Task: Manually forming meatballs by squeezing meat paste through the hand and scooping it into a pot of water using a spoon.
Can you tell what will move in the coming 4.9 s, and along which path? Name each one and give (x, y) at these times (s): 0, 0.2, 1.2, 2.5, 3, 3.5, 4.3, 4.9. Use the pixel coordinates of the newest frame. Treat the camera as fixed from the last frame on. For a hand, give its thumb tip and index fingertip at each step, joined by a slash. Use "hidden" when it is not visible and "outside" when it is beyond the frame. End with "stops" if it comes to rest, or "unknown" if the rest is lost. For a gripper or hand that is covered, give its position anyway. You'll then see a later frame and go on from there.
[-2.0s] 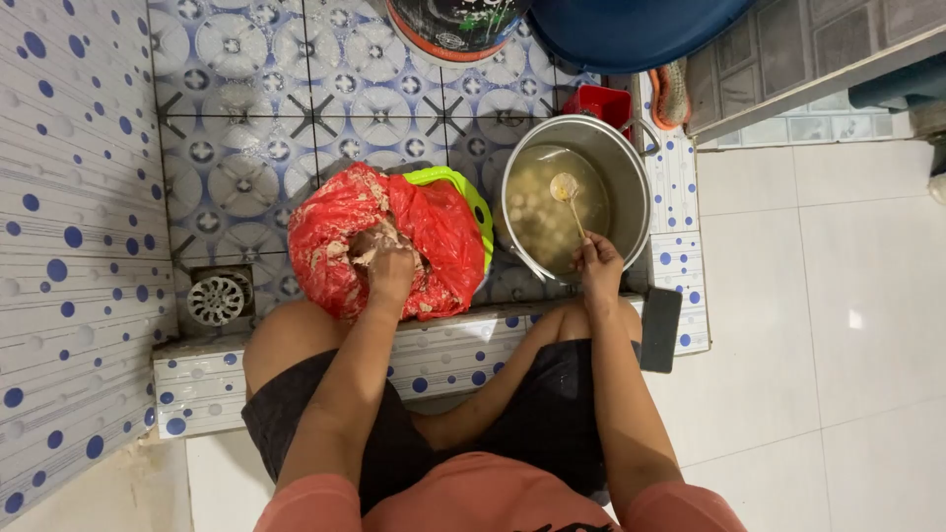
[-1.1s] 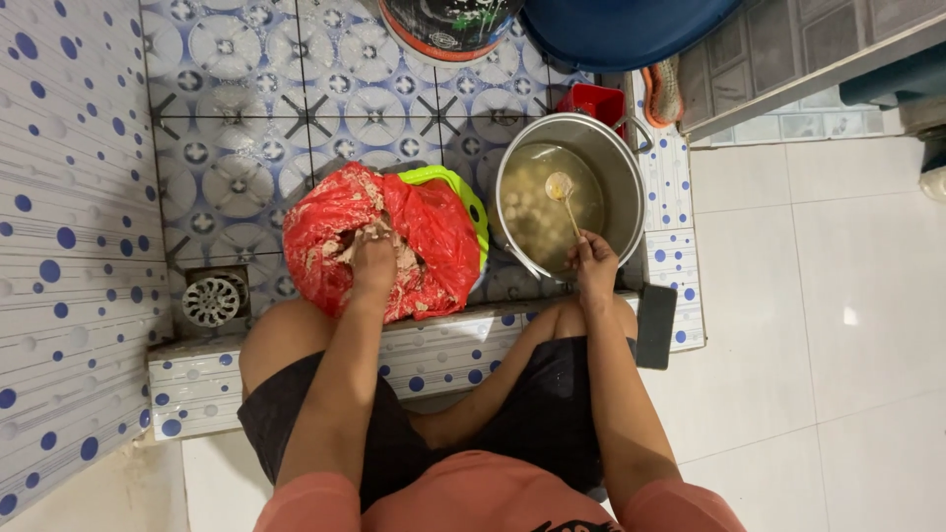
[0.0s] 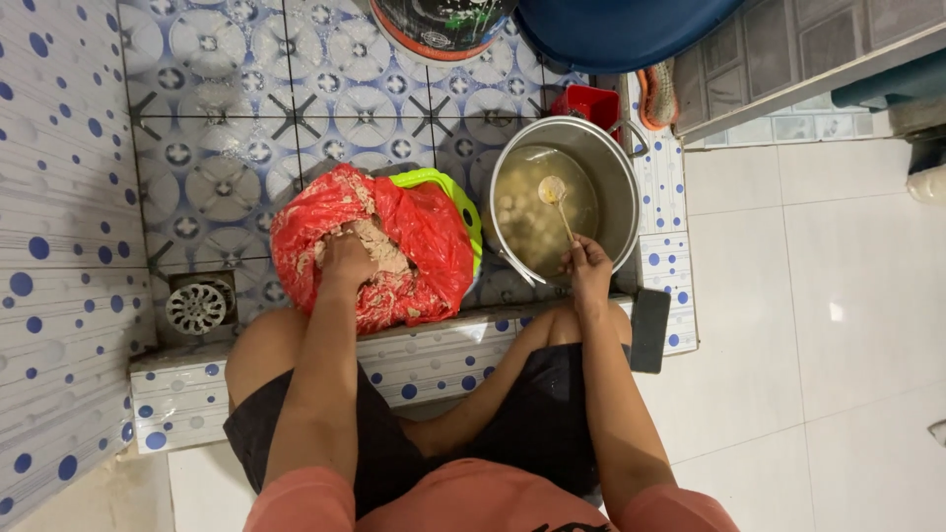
gold-colored spoon: (560, 207) (559, 207) (559, 210) (559, 207) (562, 211) (581, 233) stops
mass of meat paste: (375, 250) (375, 250) (379, 259) (383, 256) (378, 260) (355, 270) (362, 274) (374, 296)
left hand: (377, 262)/(352, 243) (381, 267)/(359, 254) (373, 265)/(365, 230) (389, 257)/(385, 233) (397, 283)/(394, 260) (347, 245)/(331, 215) (357, 239)/(365, 252) (405, 270)/(377, 281)
right hand: (577, 243)/(570, 236) (576, 242)/(570, 235) (578, 248)/(572, 239) (577, 243)/(571, 236) (577, 248)/(571, 240) (595, 276)/(589, 266) stops

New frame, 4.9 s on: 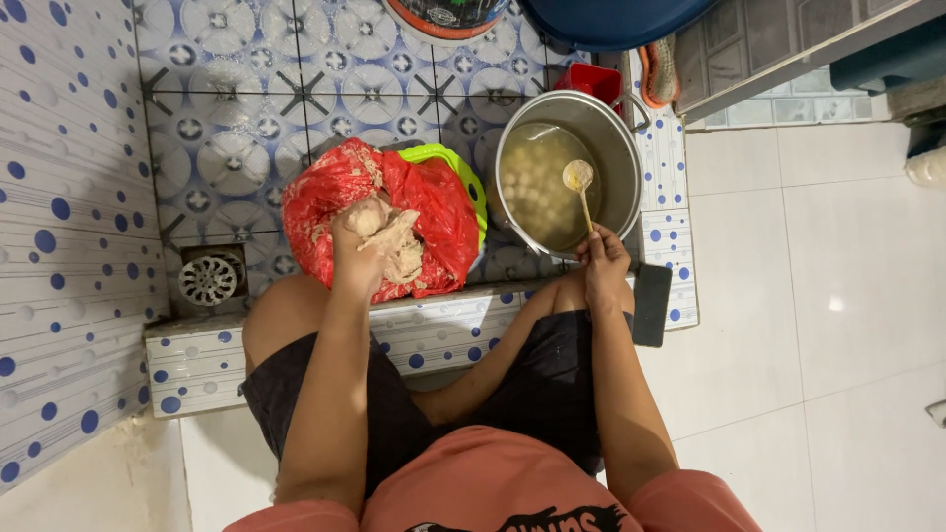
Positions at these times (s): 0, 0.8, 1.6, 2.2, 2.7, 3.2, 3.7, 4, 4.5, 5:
gold-colored spoon: (581, 194) (581, 195) (579, 195) (579, 194) (580, 195) (581, 195) (581, 194) (581, 196) (584, 196) (514, 193)
mass of meat paste: (390, 244) (395, 246) (390, 241) (394, 222) (386, 218) (405, 234) (400, 231) (409, 238) (396, 237) (403, 245)
pale meatball: (367, 220) (373, 224) (376, 219) (384, 199) (394, 191) (399, 213) (402, 216) (405, 218) (399, 214) (411, 230)
left hand: (419, 218)/(393, 228) (421, 225)/(396, 238) (418, 224)/(400, 235) (433, 207)/(418, 192) (412, 191)/(411, 200) (442, 225)/(430, 210) (424, 214)/(426, 211) (449, 226)/(440, 202) (447, 225)/(422, 226) (451, 247)/(438, 227)
right hand: (596, 232)/(590, 224) (595, 234)/(589, 225) (594, 233)/(589, 225) (594, 234)/(588, 225) (594, 233)/(588, 225) (595, 233)/(590, 225) (594, 234)/(589, 226) (595, 234)/(589, 226) (597, 236)/(592, 227) (558, 250)/(552, 237)

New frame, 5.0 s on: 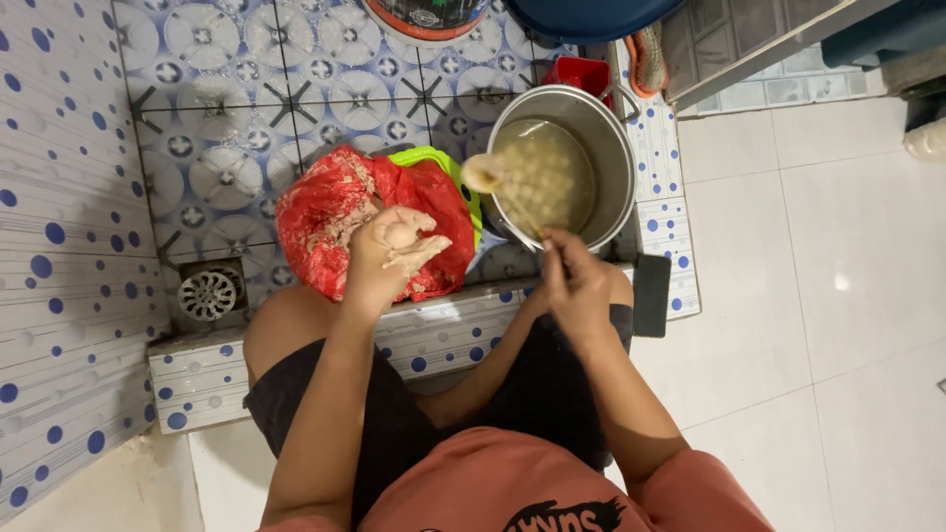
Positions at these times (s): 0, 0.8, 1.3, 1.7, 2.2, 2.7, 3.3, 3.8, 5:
gold-colored spoon: (500, 191) (424, 241) (444, 247) (544, 191) (552, 192) (551, 151) (546, 142) (549, 177) (571, 188)
mass of meat paste: (392, 248) (376, 243) (373, 233) (377, 233) (380, 228) (382, 229) (379, 227) (371, 233) (370, 228)
pale meatball: (399, 233) (398, 237) (425, 234) (531, 181) hidden hidden hidden hidden hidden
left hand: (440, 248)/(426, 229) (431, 236)/(420, 238) (413, 250)/(409, 245) (401, 250)/(398, 245) (400, 250)/(396, 246) (396, 240)/(386, 235) (393, 250)/(386, 228) (386, 250)/(385, 229) (366, 200)/(352, 188)
right hand: (547, 244)/(541, 232) (472, 277)/(460, 267) (495, 277)/(482, 269) (574, 221)/(567, 215) (574, 211)/(565, 208) (573, 173)/(567, 171) (571, 164)/(564, 158) (573, 210)/(567, 203) (587, 226)/(581, 217)

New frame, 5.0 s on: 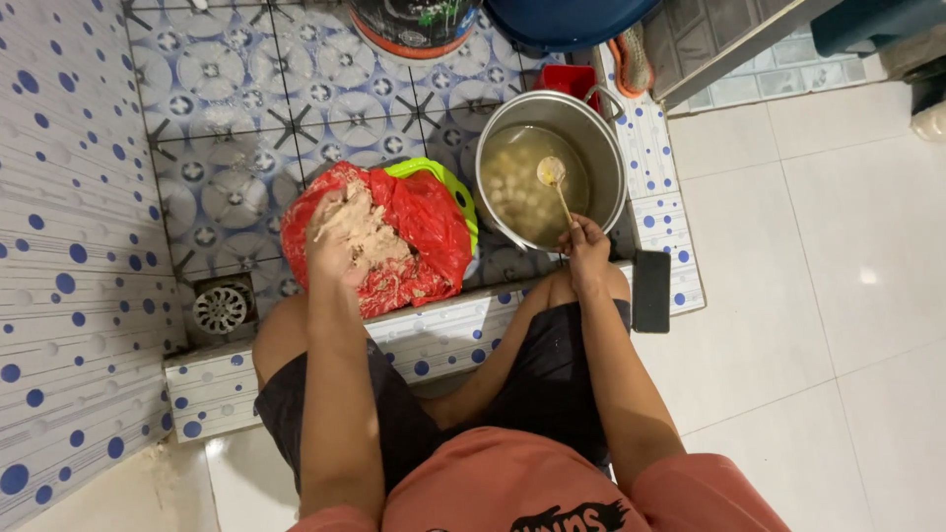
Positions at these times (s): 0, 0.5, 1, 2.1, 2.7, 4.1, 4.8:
mass of meat paste: (362, 232) (378, 240) (393, 257) (389, 260) (391, 259) (375, 227) (382, 232)
pale meatball: hidden hidden (387, 236) (372, 242) (381, 238) (376, 203) (371, 206)
left hand: (357, 206)/(344, 196) (356, 202)/(384, 201) (426, 246)/(411, 230) (422, 239)/(395, 260) (429, 246)/(413, 229) (391, 199)/(391, 223) (418, 207)/(391, 225)

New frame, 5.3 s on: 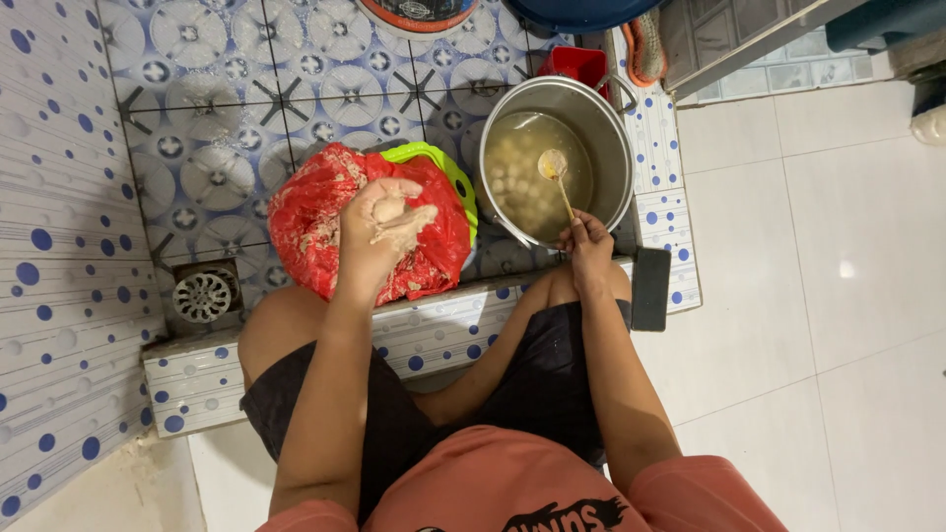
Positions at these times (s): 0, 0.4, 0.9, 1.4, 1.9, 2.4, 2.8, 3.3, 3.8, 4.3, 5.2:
gold-colored spoon: (560, 182) (561, 181) (531, 182) (432, 227) (432, 246) (491, 228) (554, 199) (557, 169) (542, 148) (553, 136) (563, 179)
mass of meat paste: (392, 231) (391, 236) (382, 242) (365, 238) (361, 233) (371, 224) (377, 225) (381, 223) (381, 226) (379, 235) (370, 237)
pale meatball: (387, 208) (385, 220) (398, 232) (397, 236) (413, 239) (468, 208) (538, 193) hidden hidden hidden hidden
left hand: (425, 214)/(417, 196) (433, 224)/(412, 238) (439, 245)/(423, 228) (439, 251)/(424, 254) (423, 252)/(418, 249) (414, 250)/(409, 246) (407, 246)/(398, 240) (406, 247)/(398, 239) (396, 246)/(392, 238) (392, 246)/(379, 226) (409, 254)/(410, 248)
right hand: (577, 218)/(571, 210) (579, 219)/(572, 210) (564, 235)/(558, 223) (493, 274)/(480, 258) (477, 286)/(467, 273) (531, 260)/(523, 253) (580, 213)/(574, 209) (586, 190)/(578, 189) (561, 164)/(556, 165) (576, 163)/(572, 153) (586, 209)/(579, 202)

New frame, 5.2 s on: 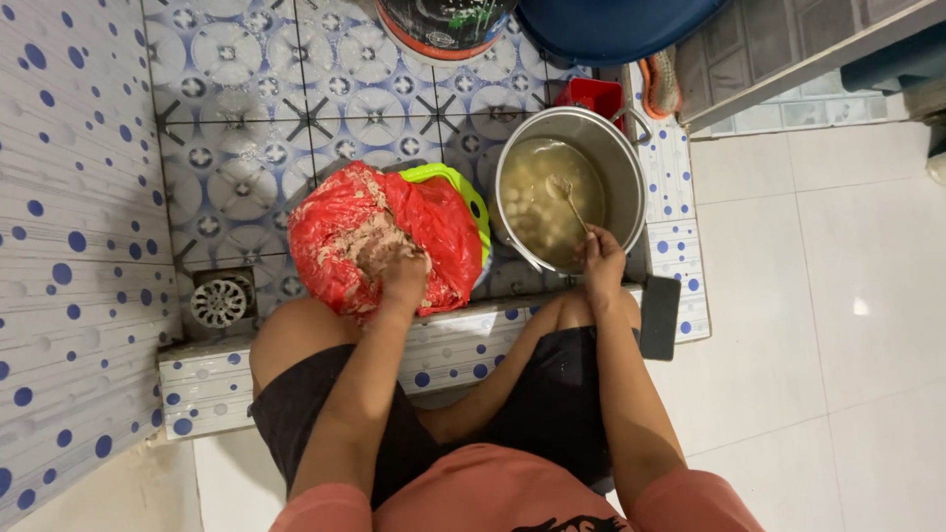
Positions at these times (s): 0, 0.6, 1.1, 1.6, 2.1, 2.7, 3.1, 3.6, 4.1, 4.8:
mass of meat paste: (378, 250) (375, 247) (385, 249) (383, 250) (403, 271) stops
pale meatball: hidden hidden hidden hidden (391, 246) (397, 249) (391, 257) (404, 253) (398, 261) (408, 257)
left hand: (416, 269)/(417, 263) (338, 209)/(353, 211) (379, 234)/(371, 217) (364, 208)/(389, 225) (435, 255)/(416, 255) (435, 251)/(430, 250) (435, 254)/(414, 274) (437, 263)/(434, 252) (438, 262)/(421, 272) (451, 263)/(442, 246)

